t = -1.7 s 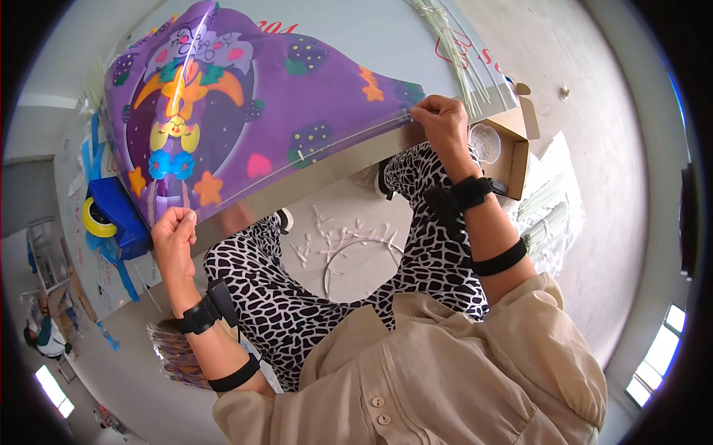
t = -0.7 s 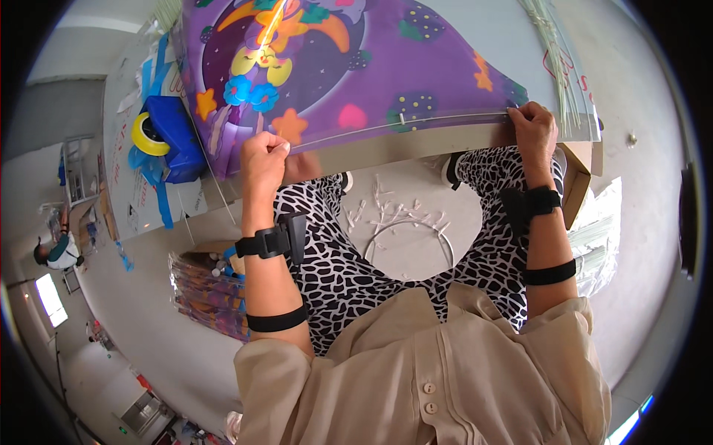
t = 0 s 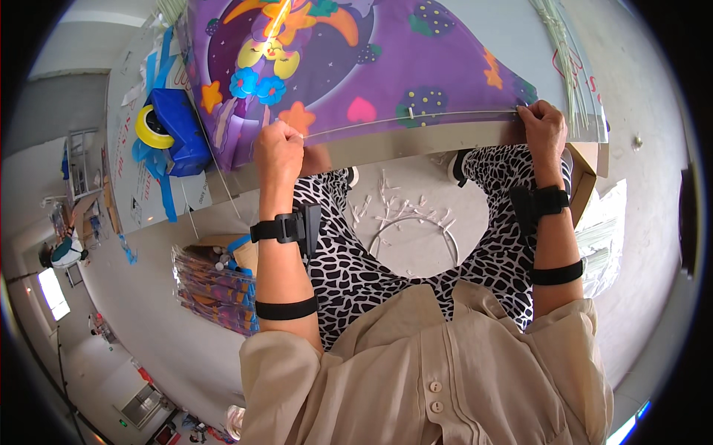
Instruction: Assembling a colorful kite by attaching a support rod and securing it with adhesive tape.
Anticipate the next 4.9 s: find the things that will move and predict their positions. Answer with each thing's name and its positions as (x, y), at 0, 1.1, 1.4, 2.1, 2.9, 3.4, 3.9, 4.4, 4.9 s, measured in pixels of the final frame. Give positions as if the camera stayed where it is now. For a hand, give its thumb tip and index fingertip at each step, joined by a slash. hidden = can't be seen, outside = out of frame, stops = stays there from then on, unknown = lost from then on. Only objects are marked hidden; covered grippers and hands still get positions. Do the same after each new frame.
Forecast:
short clear tape piece: hidden hidden hidden hidden hidden hidden hidden (223, 185) (350, 119)
left hand: (297, 134)/(295, 137) (289, 140)/(281, 144) (368, 143)/(355, 108) (172, 168)/(168, 165) (182, 164)/(180, 176) (202, 171)/(202, 176) (171, 154)/(162, 153) (208, 176)/(203, 182) (344, 137)/(329, 115)
right hand: (522, 108)/(530, 116) (525, 108)/(531, 110) (469, 130)/(480, 95) (485, 145)/(484, 105) (450, 149)/(452, 145) (449, 148)/(453, 143) (449, 149)/(451, 144) (449, 147)/(451, 142) (459, 148)/(459, 144)

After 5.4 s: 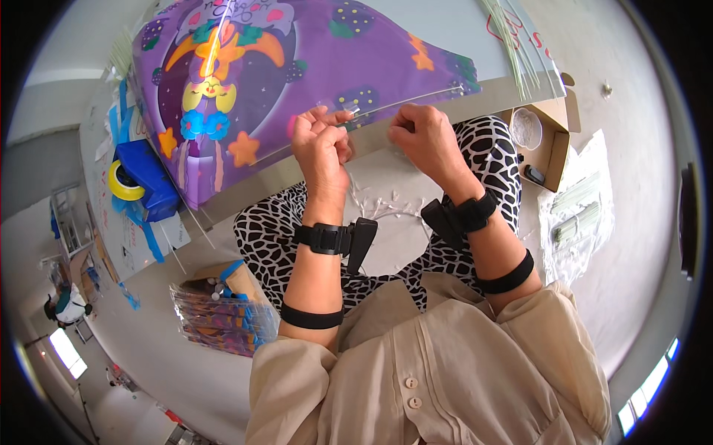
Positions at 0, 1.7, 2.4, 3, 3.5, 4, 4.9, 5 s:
thin white rod with connector: (356, 115) (356, 115) (356, 115) (356, 115) (356, 115) (346, 118) (339, 112) (337, 109)
short clear tape piece: (348, 112) (335, 121) (338, 123) (336, 127) hidden hidden hidden hidden
left hand: (340, 131)/(324, 111) (315, 134)/(321, 123) (326, 136)/(334, 128) (330, 139)/(333, 129) (360, 149)/(330, 115) (323, 163)/(283, 132) (299, 163)/(276, 132) (268, 154)/(255, 138)
right hand: (400, 129)/(400, 131) (348, 102)/(371, 99) (351, 101)/(374, 101) (350, 122)/(372, 109) (356, 122)/(375, 105) (462, 85)/(465, 78) (467, 58)/(463, 56) (474, 51)/(466, 50)

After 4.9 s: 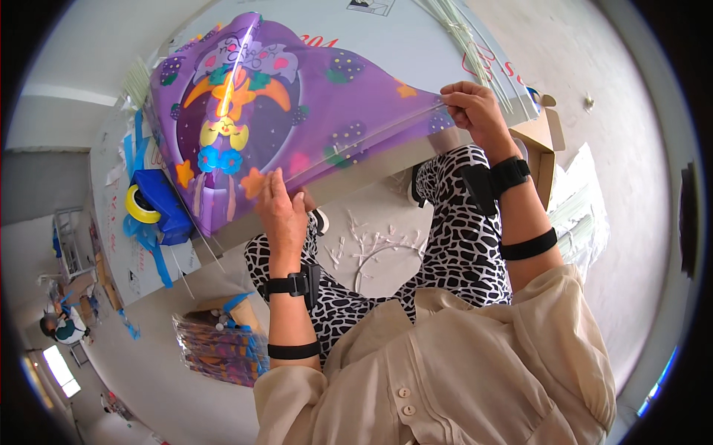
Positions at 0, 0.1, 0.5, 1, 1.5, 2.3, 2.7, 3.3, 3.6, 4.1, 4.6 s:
purple cartoon kite sheet: (312, 113) (313, 112) (208, 84) (183, 101) (189, 121) stops
thin white rod with connector: hidden hidden hidden hidden (356, 104) (334, 143) (339, 151) (342, 160) stops
left hand: (305, 197)/(285, 169) (278, 189)/(267, 174) (193, 150)/(184, 160) (170, 175)/(153, 169) (356, 159)/(355, 160) (263, 188)/(265, 186) (265, 189)/(266, 190) (274, 194)/(272, 192) (289, 185)/(288, 183) (294, 181)/(295, 179) (298, 182)/(296, 179)
right hand: (447, 98)/(444, 96) (452, 90)/(446, 90) (474, 96)/(477, 99) (488, 94)/(491, 97) (369, 167)/(371, 175) (360, 148)/(353, 137) (359, 146)/(357, 143) (353, 157)/(353, 157) stops

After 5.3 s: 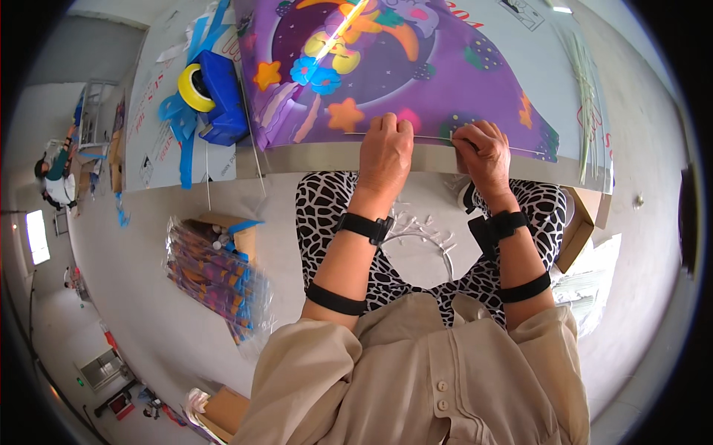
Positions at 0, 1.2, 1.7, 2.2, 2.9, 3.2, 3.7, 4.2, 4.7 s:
plain thin white rod: (258, 167) (258, 167) (258, 167) (258, 167) (258, 167) (263, 121) (281, 122) (260, 160) (259, 160)
long clear tape strip: hidden hidden hidden hidden (300, 276) (293, 242) hidden hidden hidden
left hand: (399, 141)/(403, 136) (287, 249)/(291, 255) (211, 115)/(209, 120) (195, 102)/(193, 110) (310, 300)/(313, 306) (303, 309)/(304, 313) (301, 324)/(301, 323) stops
right hand: (459, 142)/(460, 139) (290, 232)/(295, 239) (282, 240)/(287, 249) (283, 235)/(288, 243) (283, 235)/(289, 243) (284, 160)/(292, 170) (258, 92)/(269, 88) (228, 137)/(233, 139) (258, 143)/(255, 140)

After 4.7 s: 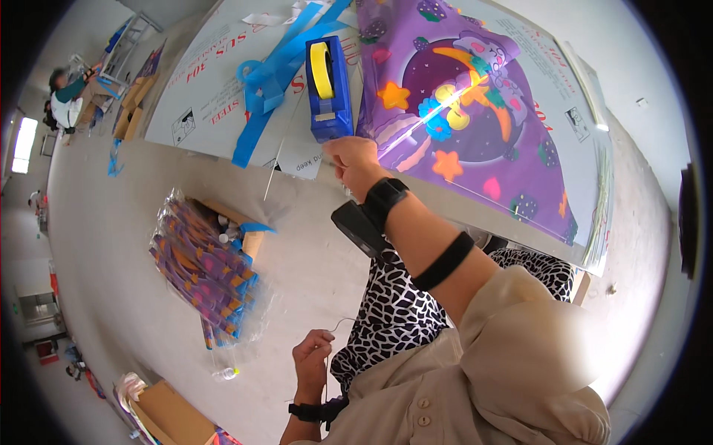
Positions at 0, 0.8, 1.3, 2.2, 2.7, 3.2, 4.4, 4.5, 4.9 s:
long clear tape strip: hidden (545, 337) (549, 363) (559, 362) (554, 364) (549, 349) (619, 368) (614, 357) hidden
left hand: (328, 349)/(329, 351) (451, 287)/(460, 272) (503, 296)/(503, 289) (486, 277)/(496, 270) (494, 273)/(500, 279) (498, 277)/(494, 279) (525, 322)/(528, 312) (531, 337)/(549, 314) (557, 294)/(560, 273)

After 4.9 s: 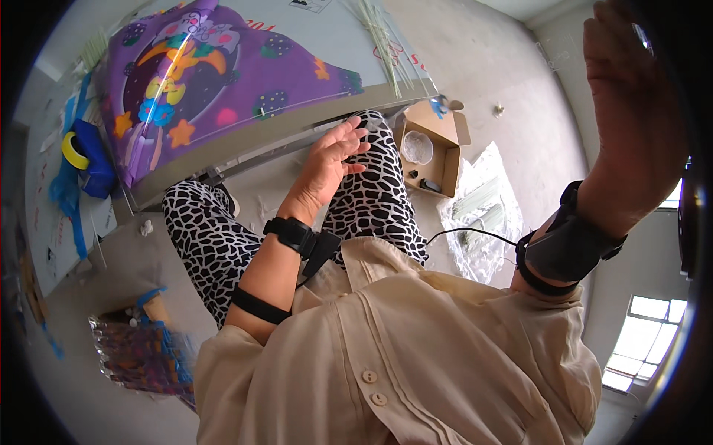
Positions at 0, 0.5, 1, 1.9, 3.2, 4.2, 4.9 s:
long clear tape strip: hidden hidden hidden (305, 154) (265, 128) (260, 129) (264, 121)
left hand: (354, 139)/(357, 121) (362, 146)/(376, 145) (290, 185)/(287, 184) (173, 235)/(171, 219) (147, 171)/(146, 167) (150, 185)/(146, 180) (160, 161)/(159, 164)
right hand: (647, 78)/(644, 79) (637, 68)/(630, 64) (580, 46)/(573, 42) (393, 110)/(397, 108) (358, 99)/(358, 101) (350, 104)/(351, 105) (353, 97)/(355, 98)

